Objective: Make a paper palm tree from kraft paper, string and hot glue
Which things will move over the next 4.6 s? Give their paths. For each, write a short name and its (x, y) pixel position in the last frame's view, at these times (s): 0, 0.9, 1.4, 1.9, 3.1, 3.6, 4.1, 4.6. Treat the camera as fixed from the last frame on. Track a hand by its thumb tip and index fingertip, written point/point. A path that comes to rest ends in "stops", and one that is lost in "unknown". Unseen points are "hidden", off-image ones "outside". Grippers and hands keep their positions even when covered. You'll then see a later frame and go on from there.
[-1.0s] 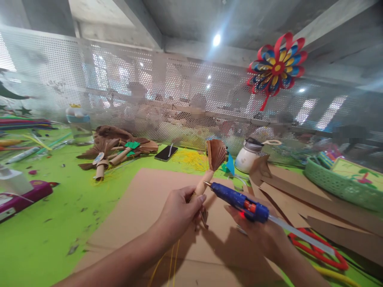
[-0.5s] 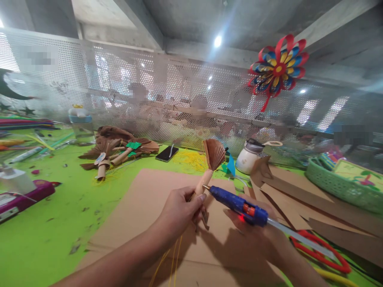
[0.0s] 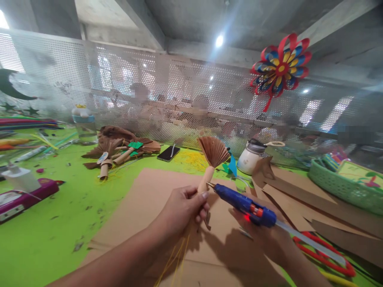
kraft paper palm tree with yellow string: (206, 179) (191, 169) (191, 171) (191, 170) (215, 187) (215, 187) stops
blue hot glue gun: (238, 205) (233, 201) (226, 212) stops
small pleated brown paper leaf: hidden (195, 216) (195, 216) (195, 208) (231, 180) (230, 181) (229, 181) (222, 178)
left hand: (211, 193)/(208, 201) (189, 177)/(197, 176) (190, 181)/(197, 186) (191, 182)/(195, 186) (213, 201)/(219, 201) (213, 201)/(217, 200) (211, 201)/(217, 200) (210, 195)/(212, 207)

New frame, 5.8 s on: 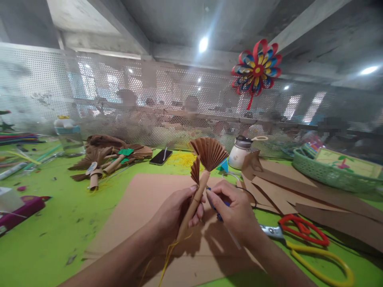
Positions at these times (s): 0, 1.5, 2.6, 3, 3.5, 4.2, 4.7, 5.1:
kraft paper palm tree with yellow string: (201, 186) (195, 181) (207, 189) (210, 192) (193, 174) (180, 170) (185, 171) (186, 171)
blue hot glue gun: (218, 207) (218, 207) (218, 207) (218, 207) (218, 207) (216, 203) (218, 205) (235, 188)
small pleated brown paper leaf: (195, 170) (189, 169) (202, 179) (204, 176) (185, 162) (174, 159) (181, 161) (182, 161)
left hand: (196, 188)/(205, 202) (199, 207)/(203, 198) (213, 211)/(208, 214) (216, 209)/(214, 208) (198, 185)/(198, 190) (183, 176)/(185, 178) (187, 180)/(185, 184) (186, 181)/(189, 185)
right hand: (210, 193)/(211, 203) (209, 194)/(210, 205) (214, 183)/(212, 186) (216, 181)/(212, 184) (214, 183)/(212, 190) (222, 203)/(223, 206) (230, 211)/(220, 210) (235, 200)/(228, 191)

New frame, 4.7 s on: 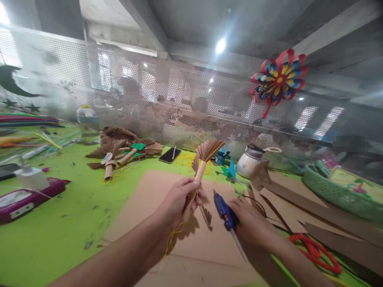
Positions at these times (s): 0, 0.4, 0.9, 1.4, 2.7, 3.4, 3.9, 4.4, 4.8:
kraft paper palm tree with yellow string: (199, 174) (200, 174) (212, 181) (213, 181) (214, 181) (213, 182) (213, 182) (207, 177) (195, 170)
blue hot glue gun: (225, 211) (246, 197) (256, 199) (256, 199) (256, 198) (255, 200) (256, 199) (257, 193) (236, 190)
small pleated brown paper leaf: (196, 163) (197, 163) (204, 166) (212, 168) hidden hidden hidden hidden hidden
left hand: (200, 183)/(198, 187) (200, 183)/(202, 188) (204, 189)/(213, 196) (210, 191)/(213, 197) (209, 192)/(214, 199) (208, 190)/(216, 198) (207, 190)/(214, 198) (203, 185)/(211, 191) (194, 178)/(200, 181)
right hand: (237, 219)/(227, 217) (246, 209)/(239, 199) (262, 206)/(245, 211) (261, 206)/(247, 216) (260, 203)/(251, 218) (258, 206)/(247, 219) (259, 204)/(246, 215) (257, 200)/(245, 208) (234, 197)/(232, 191)

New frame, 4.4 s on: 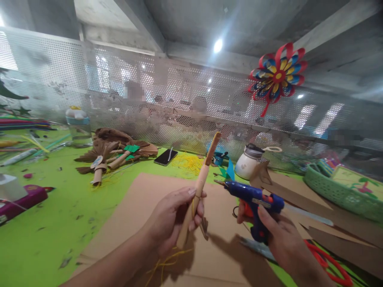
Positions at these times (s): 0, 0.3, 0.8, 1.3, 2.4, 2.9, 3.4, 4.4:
kraft paper palm tree with yellow string: (201, 182) (189, 174) (193, 176) hidden (202, 182) (197, 179) (208, 185) (211, 190)
blue hot glue gun: (256, 200) (234, 195) (224, 199) (223, 185) stops
small pleated brown paper leaf: hidden hidden hidden hidden (193, 169) (189, 166) (199, 171) (204, 174)
small pleated brown paper leaf: (204, 228) (204, 228) (204, 228) (199, 225) (215, 190) (212, 187) (231, 191) (242, 190)
left hand: (196, 191)/(205, 197) (187, 183)/(194, 185) (191, 186)/(197, 188) unknown
right hand: (257, 207)/(244, 215) (232, 201)/(230, 195) (232, 202)/(226, 196) (215, 230)/(214, 241) (206, 203)/(204, 211) (208, 203)/(204, 205) (220, 197)/(217, 195) (226, 192)/(225, 195)

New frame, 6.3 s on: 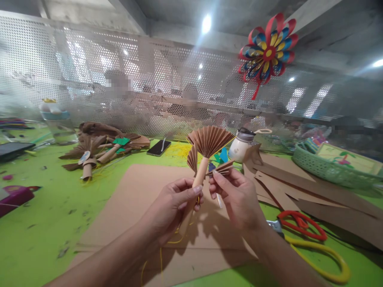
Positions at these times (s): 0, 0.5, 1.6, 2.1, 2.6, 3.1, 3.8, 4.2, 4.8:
kraft paper palm tree with yellow string: (201, 173) (201, 172) (201, 173) (201, 172) (196, 168) (191, 164) (191, 165) (192, 166) (173, 160)
small pleated brown paper leaf: (192, 159) (191, 160) (191, 159) (191, 159) (186, 155) (181, 153) (180, 156) (181, 159) (161, 147)
small pleated brown paper leaf: (223, 168) (223, 169) (222, 170) (222, 170) (212, 163) (206, 159) (203, 158) (205, 159) (183, 149)
left hand: (203, 189)/(202, 190) (204, 188)/(203, 190) (204, 189)/(201, 191) (204, 189)/(201, 191) (199, 184)/(198, 183) (192, 179)/(192, 180) (196, 180)/(194, 180) (197, 181)/(201, 182) (180, 168)/(179, 170)
right hand: (215, 174)/(214, 175) (214, 175)/(214, 176) (214, 175)/(213, 176) (213, 175)/(213, 176) (213, 175)/(210, 179) (200, 186)/(204, 193) (188, 200)/(187, 207) (189, 202)/(194, 212) (186, 213)/(188, 220)

